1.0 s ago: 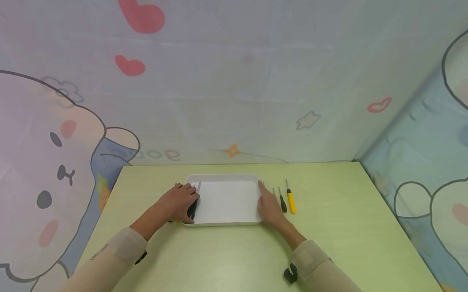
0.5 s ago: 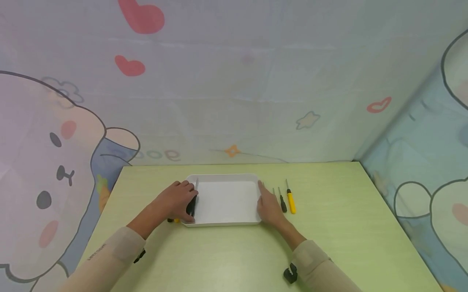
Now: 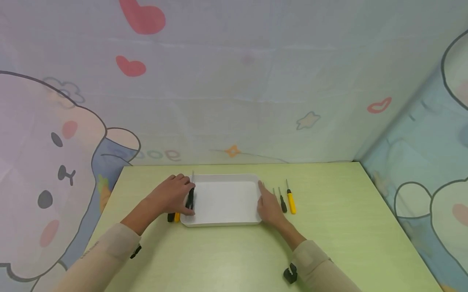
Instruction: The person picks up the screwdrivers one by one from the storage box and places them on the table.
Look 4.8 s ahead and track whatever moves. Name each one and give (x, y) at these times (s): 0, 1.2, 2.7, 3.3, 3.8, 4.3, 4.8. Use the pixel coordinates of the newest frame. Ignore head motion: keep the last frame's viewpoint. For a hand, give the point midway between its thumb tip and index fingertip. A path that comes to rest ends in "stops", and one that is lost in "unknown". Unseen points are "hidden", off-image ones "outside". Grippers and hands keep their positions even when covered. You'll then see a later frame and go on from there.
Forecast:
large dark-handled screwdriver: (192, 194) (180, 188) (168, 195) (167, 200) (168, 201) stops
left hand: (194, 197) (183, 191) (170, 199) (169, 204) stops

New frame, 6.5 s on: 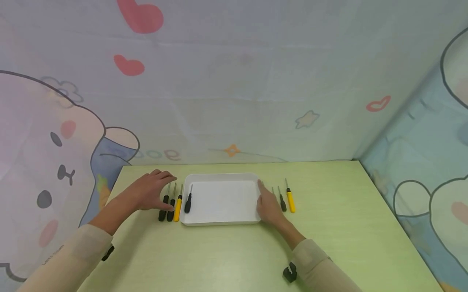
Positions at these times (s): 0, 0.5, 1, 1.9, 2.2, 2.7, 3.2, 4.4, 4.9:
left hand: (177, 191) (179, 189) (182, 191) (189, 195) (189, 196) (191, 198) (192, 200) stops

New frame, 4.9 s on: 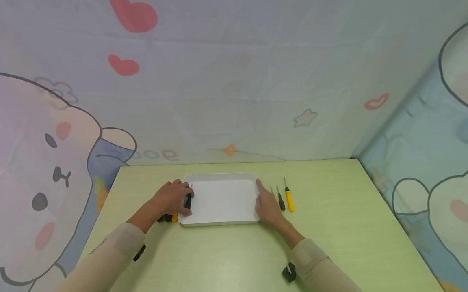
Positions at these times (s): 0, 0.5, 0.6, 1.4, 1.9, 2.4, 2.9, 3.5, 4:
small black screwdriver: (189, 199) (188, 198) (188, 196) (183, 193) (179, 192) (174, 192) (170, 191) (164, 192) (157, 194)
left hand: (193, 201) (192, 199) (191, 198) (188, 194) (185, 193) (180, 193) (176, 193) (170, 194) (164, 195)

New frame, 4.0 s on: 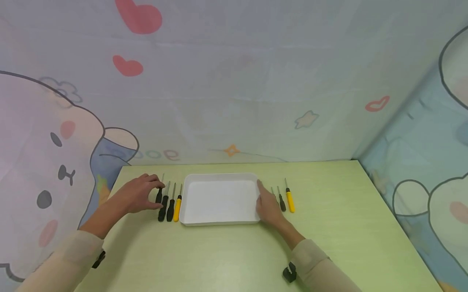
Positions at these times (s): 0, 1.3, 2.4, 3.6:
small black screwdriver: (159, 193) (153, 200) (155, 204) (156, 204)
left hand: (166, 194) (160, 202) stops

